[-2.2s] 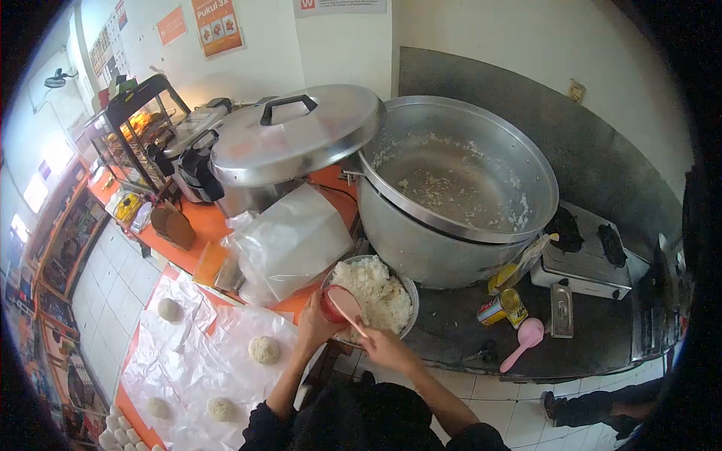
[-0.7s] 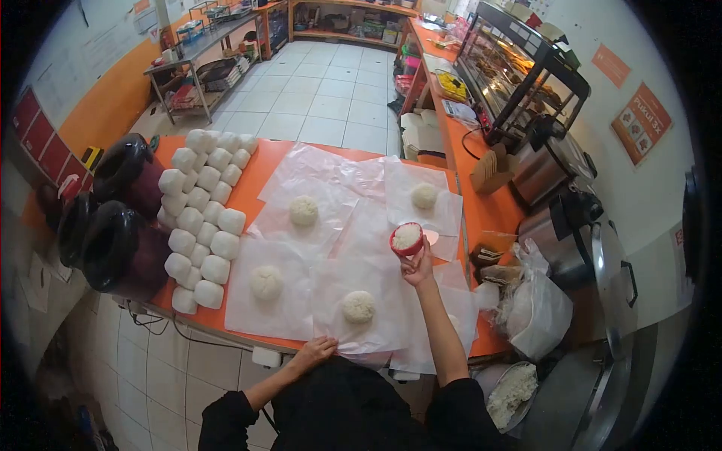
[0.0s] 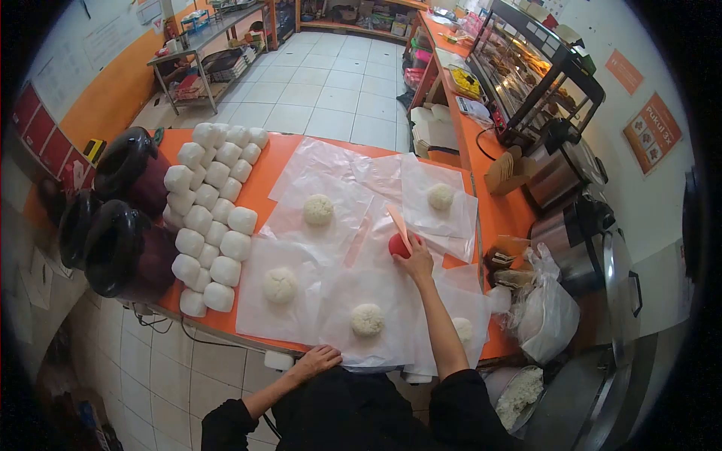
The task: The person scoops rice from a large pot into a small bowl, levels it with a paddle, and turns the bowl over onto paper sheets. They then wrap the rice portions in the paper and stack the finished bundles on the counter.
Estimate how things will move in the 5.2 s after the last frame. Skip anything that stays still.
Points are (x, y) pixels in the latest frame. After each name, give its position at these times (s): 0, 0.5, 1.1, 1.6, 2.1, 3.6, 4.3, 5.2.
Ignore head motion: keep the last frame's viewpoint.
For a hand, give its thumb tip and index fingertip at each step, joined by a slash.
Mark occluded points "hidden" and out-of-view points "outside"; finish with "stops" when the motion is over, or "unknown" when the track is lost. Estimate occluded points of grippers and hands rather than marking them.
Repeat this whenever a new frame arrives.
small red bowl: (400, 245) (460, 248) (520, 400) (518, 406) stops
pale pink rice paddle: (399, 227) (476, 249) (539, 392) (530, 412) (516, 423) stops
left hand: (333, 365)/(340, 358) (334, 366)/(336, 360) (337, 361)/(338, 358) (330, 359)/(335, 357) (333, 355)/(334, 351) (367, 343)/(383, 330) (350, 335)/(354, 329) (354, 324)/(354, 317)
right hand: (394, 258)/(408, 231) (450, 259)/(476, 240) (519, 400)/(536, 399) (520, 421)/(524, 421) (393, 372)/(405, 352) (378, 297)/(381, 281) (384, 339)/(380, 336) (389, 333)/(392, 330)

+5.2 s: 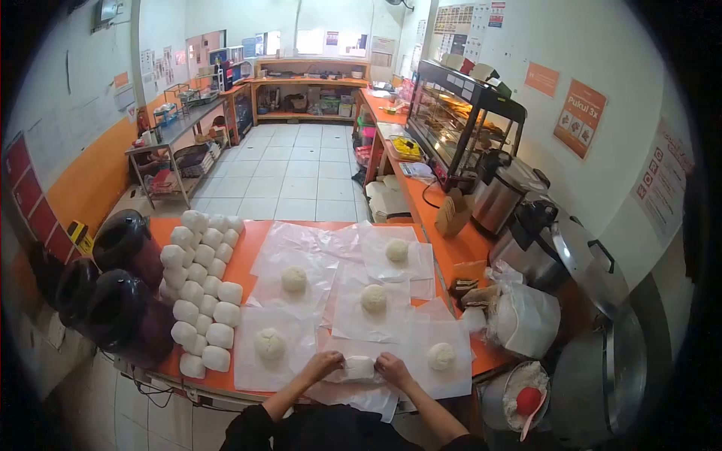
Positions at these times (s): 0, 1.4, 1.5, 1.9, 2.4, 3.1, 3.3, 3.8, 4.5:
rice portion with paper wrapper: (359, 366) (362, 375) (365, 374) (384, 361) (381, 348) (365, 380) (340, 384) (215, 378) (223, 280)
left hand: (341, 367)/(341, 361) (347, 379)/(350, 366) (353, 377)/(355, 366) (374, 366)/(379, 355) (389, 360)/(378, 344) (350, 388)/(343, 385) (318, 389)/(324, 386) (197, 376)/(208, 370) (230, 378)/(230, 377)
right hand: (376, 370)/(378, 366) (374, 370)/(373, 363) (378, 364)/(377, 359) (397, 346)/(393, 345) (410, 326)/(391, 334) (383, 369)/(373, 369) (360, 378)/(356, 373) (223, 374)/(223, 363) (214, 269)/(227, 273)

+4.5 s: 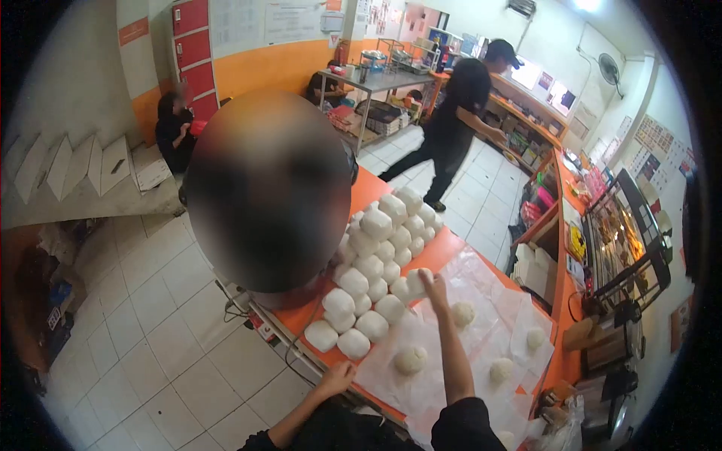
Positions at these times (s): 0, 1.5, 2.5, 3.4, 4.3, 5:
left hand: (356, 371)/(353, 367) (378, 384)/(380, 382) (369, 386)/(369, 382) (394, 362)/(407, 349) (403, 381)/(420, 371) (398, 382)/(415, 375)
right hand: (420, 270)/(422, 277) (392, 403)/(399, 393) (419, 410)/(417, 405) (443, 376)/(446, 382) (439, 349)/(442, 340) (420, 373)/(418, 369)

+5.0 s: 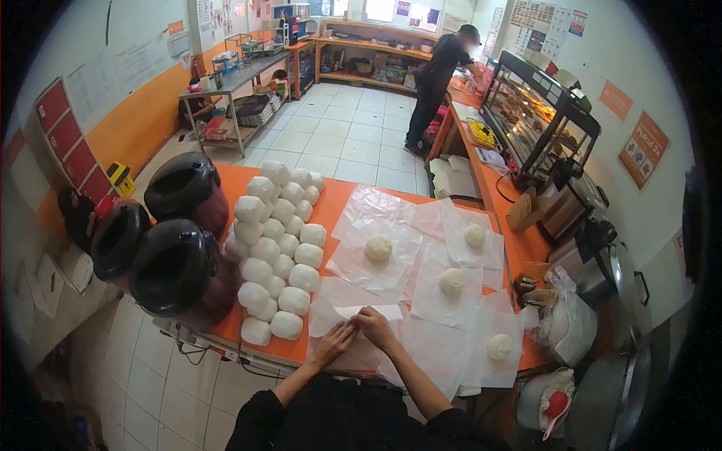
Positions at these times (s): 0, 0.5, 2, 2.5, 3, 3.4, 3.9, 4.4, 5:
rice portion with paper wrapper: (361, 318) (350, 320) (350, 331) (350, 331) (350, 326) (350, 333) (358, 342) (360, 328) (349, 328)
left hand: (346, 341)/(356, 327) (320, 325)/(321, 323) (331, 332)/(331, 330) (330, 342)/(332, 335) (331, 332)/(335, 319) (340, 331)/(345, 320) (340, 350)/(347, 342) (344, 322)/(347, 313) (324, 313)/(346, 320)
right hand: (358, 323)/(355, 321) (355, 329)/(354, 325) (368, 338)/(367, 333) (369, 347)/(368, 340) (366, 332)/(368, 328) (363, 332)/(362, 323) (374, 336)/(372, 334) (382, 325)/(382, 324) (365, 326)/(370, 317)

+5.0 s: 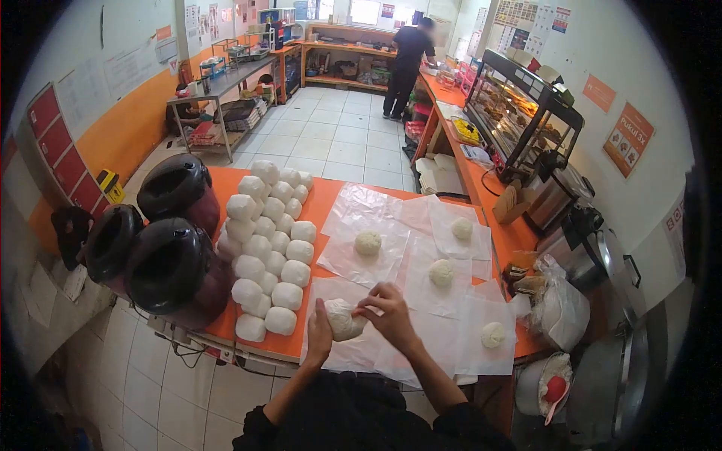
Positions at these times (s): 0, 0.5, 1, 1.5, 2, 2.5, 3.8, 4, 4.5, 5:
rice portion with paper wrapper: (343, 319) (317, 305) (283, 279) (260, 289) (269, 293) stops
left hand: (317, 301)/(339, 309) (305, 305)/(302, 297) (273, 334)/(270, 327) (283, 341)/(281, 335) (263, 322)/(261, 316) (246, 296)/(223, 294) (249, 295)/(226, 295) (247, 297)/(227, 295) (224, 300)/(230, 292) (251, 299)/(230, 296)
right hand: (359, 312)/(363, 303) (311, 311)/(321, 302) (272, 281)/(283, 273) (249, 285)/(247, 285) (318, 345)/(175, 387) (349, 333)/(125, 407) (257, 331)/(252, 325) (252, 291)/(245, 276) (224, 300)/(226, 281) (244, 300)/(244, 283)

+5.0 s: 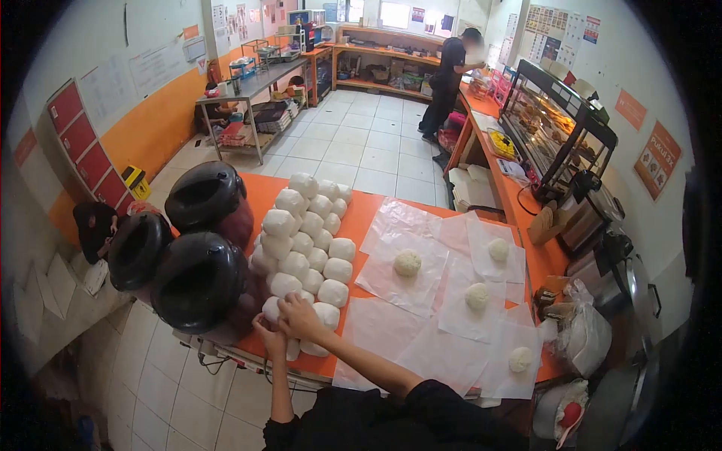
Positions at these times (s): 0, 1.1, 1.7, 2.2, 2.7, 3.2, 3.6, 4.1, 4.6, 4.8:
rice portion with paper wrapper: (325, 317) (306, 309) (306, 308) (308, 306) (312, 283) stops
wrapped rice bundle: (274, 309) (279, 312) (280, 311) (281, 311) (284, 286) stops
left hand: (286, 319)/(263, 313) (295, 319)/(263, 304) (297, 320)/(265, 300) (298, 318)/(267, 301) (323, 321)/(292, 304) (326, 318)/(291, 301) (380, 341)/(380, 328) (447, 350)/(447, 325) (452, 336)/(456, 331) (447, 338)/(449, 336)
right hand: (280, 321)/(281, 305) (308, 323)/(314, 293) (308, 326)/(315, 289) (311, 323)/(318, 292) (316, 300)/(320, 270) (323, 298)/(325, 270) (457, 331)/(461, 323) (467, 330)/(470, 329) (479, 348)/(482, 338) (484, 350)/(484, 342)

